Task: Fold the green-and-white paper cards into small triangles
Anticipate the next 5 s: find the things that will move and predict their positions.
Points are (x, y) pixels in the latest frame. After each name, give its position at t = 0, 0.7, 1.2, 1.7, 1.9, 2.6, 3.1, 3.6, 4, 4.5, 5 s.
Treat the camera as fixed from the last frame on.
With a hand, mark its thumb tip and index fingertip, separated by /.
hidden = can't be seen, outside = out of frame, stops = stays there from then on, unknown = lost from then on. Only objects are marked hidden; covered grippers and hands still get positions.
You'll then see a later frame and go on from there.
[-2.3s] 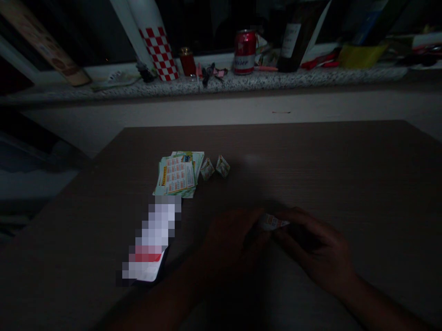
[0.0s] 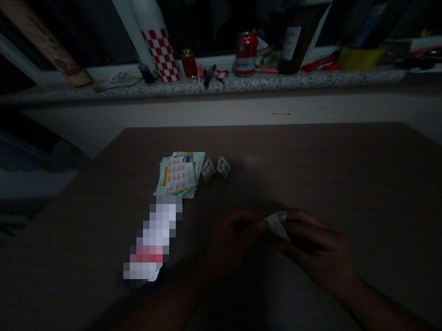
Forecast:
small folded green-and-white paper card: (278, 224) (272, 223) (268, 228) (272, 228) (270, 231) (270, 229) (270, 236) (269, 241) (271, 248) (267, 241) (272, 247)
left hand: (266, 224)/(264, 229) (266, 236)/(270, 233) (271, 240)/(267, 223) (266, 225)/(264, 225) (265, 225)/(264, 226) (264, 223)/(262, 224) (266, 228)/(266, 234) (270, 231)/(268, 242) (271, 237)/(265, 249) (265, 225)/(263, 242) (269, 233)/(263, 254)
right hand: (278, 239)/(275, 232) (281, 238)/(274, 231) (278, 238)/(280, 236) (271, 238)/(268, 230) (272, 236)/(268, 227) (273, 235)/(270, 233) (274, 239)/(272, 241) (274, 241)/(268, 240) (273, 246)/(272, 253) (273, 240)/(273, 251) (278, 241)/(278, 255)

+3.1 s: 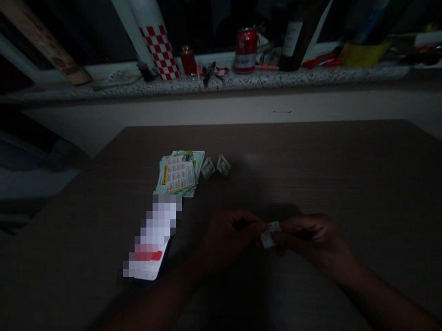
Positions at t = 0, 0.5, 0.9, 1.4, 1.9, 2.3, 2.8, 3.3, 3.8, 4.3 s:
small folded green-and-white paper card: (270, 234) (270, 240) (271, 247) (268, 239) (272, 246) (277, 261) (280, 264) (278, 257) (271, 252) (271, 236)
left hand: (266, 227)/(266, 232) (270, 230)/(268, 241) (271, 235)/(266, 248) (266, 224)/(263, 241) (270, 232)/(263, 253) (274, 236)/(263, 260) (277, 240)/(261, 262) (277, 230)/(263, 255) (270, 227)/(260, 253) (264, 225)/(259, 230)
right hand: (274, 238)/(272, 240) (274, 240)/(268, 239) (274, 245)/(273, 252) (273, 239)/(274, 250) (278, 240)/(279, 254) (279, 245)/(283, 265) (282, 238)/(288, 262) (281, 233)/(288, 258) (272, 235)/(290, 260) (271, 222)/(280, 247)

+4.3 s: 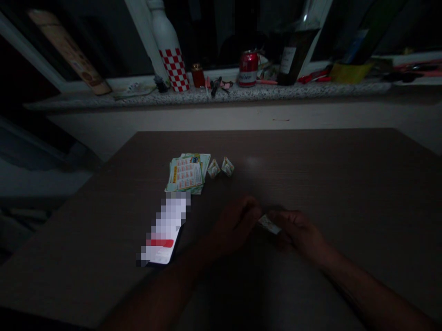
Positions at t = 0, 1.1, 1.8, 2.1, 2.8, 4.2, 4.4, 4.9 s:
small folded green-and-white paper card: (269, 223) (275, 244) (276, 244) (270, 240) (265, 218) (269, 232) (270, 230) (276, 214)
left hand: (262, 213)/(259, 219) (272, 221)/(269, 249) (274, 223)/(269, 247) (270, 221)/(265, 243) (259, 208)/(258, 230) (264, 220)/(263, 226) (262, 217)/(260, 223) (259, 214)/(257, 220)
right hand: (269, 212)/(276, 235) (276, 227)/(282, 247) (278, 228)/(285, 250) (273, 226)/(279, 246) (273, 222)/(276, 237) (272, 219)/(273, 229) (275, 215)/(274, 223) (289, 200)/(287, 204)

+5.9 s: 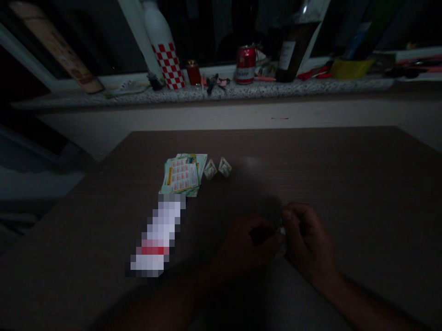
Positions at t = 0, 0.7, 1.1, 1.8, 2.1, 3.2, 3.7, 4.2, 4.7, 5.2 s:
small folded green-and-white paper card: (282, 239) (273, 233) (275, 240) (277, 252) (274, 235) (267, 224) (264, 221) (263, 220) (261, 225) (263, 227)
left hand: (283, 239)/(279, 239) (275, 230)/(269, 233) (277, 235)/(270, 237) (279, 246)/(272, 247) (275, 234)/(268, 236) (268, 226)/(261, 229) (264, 218)/(261, 232) (267, 224)/(258, 239) (265, 221)/(256, 241) (260, 216)/(256, 237)
right hand: (284, 214)/(282, 216) (278, 230)/(277, 250) (280, 226)/(284, 255) (281, 220)/(285, 246) (283, 226)/(282, 253) (277, 225)/(280, 243) (272, 231)/(280, 256) (271, 228)/(278, 252) (270, 231)/(281, 257) (267, 233)/(265, 243)

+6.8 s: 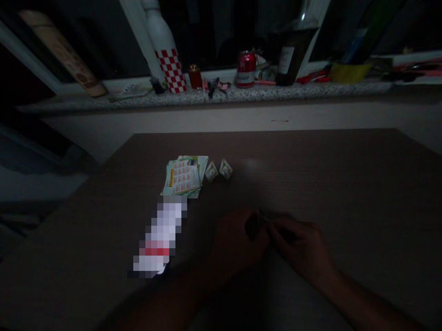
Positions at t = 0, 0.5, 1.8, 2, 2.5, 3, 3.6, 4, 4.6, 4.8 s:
small folded green-and-white paper card: (262, 219) (262, 221) (261, 222) (256, 219) (232, 177) (228, 168) (227, 169) (223, 173) stops
left hand: (263, 228)/(260, 227) (261, 222)/(263, 232) (263, 223)/(256, 231) (256, 222)/(252, 230) (224, 189)/(227, 187) (230, 198)/(225, 187) (228, 198)/(226, 187) (194, 190)/(192, 184) (193, 185)/(191, 187) (193, 186)/(188, 187)
right hand: (268, 227)/(263, 229) (269, 225)/(267, 229) (269, 235)/(257, 223) (264, 234)/(251, 221) (232, 185)/(226, 183) (226, 171)/(226, 173) (222, 174)/(224, 174) (227, 177)/(226, 181) (253, 216)/(252, 223) (260, 223)/(254, 227)

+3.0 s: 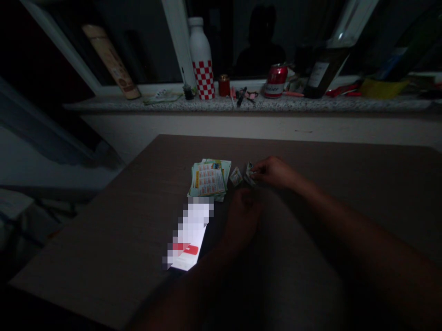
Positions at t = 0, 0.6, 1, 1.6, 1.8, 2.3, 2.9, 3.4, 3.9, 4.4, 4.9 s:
green-and-white calendar card: (209, 179) (209, 179) (209, 175) (209, 174) (210, 174) (293, 204) (292, 232) (284, 229) (281, 225) (264, 206) hidden
green-and-white calendar card: hidden hidden hidden hidden hidden (305, 208) (306, 236) (304, 233) (305, 230) (299, 242) (294, 235)
left hand: (260, 203)/(252, 191) (259, 203)/(256, 192) (223, 192)/(220, 186) (222, 187)/(218, 189) (222, 188)/(216, 189) (321, 235)/(320, 229) (293, 221)/(280, 208) (283, 215)/(277, 213) (273, 207)/(267, 199) (250, 187)/(248, 189) unknown
right hand: (253, 176)/(252, 178) (249, 179)/(249, 179) (257, 182)/(254, 186) (286, 223)/(283, 230) (293, 231)/(285, 234) (307, 240)/(295, 204) (305, 230)/(297, 208) (305, 226)/(293, 208) (306, 220)/(292, 204) (305, 226)/(289, 212) (304, 223)/(290, 210)

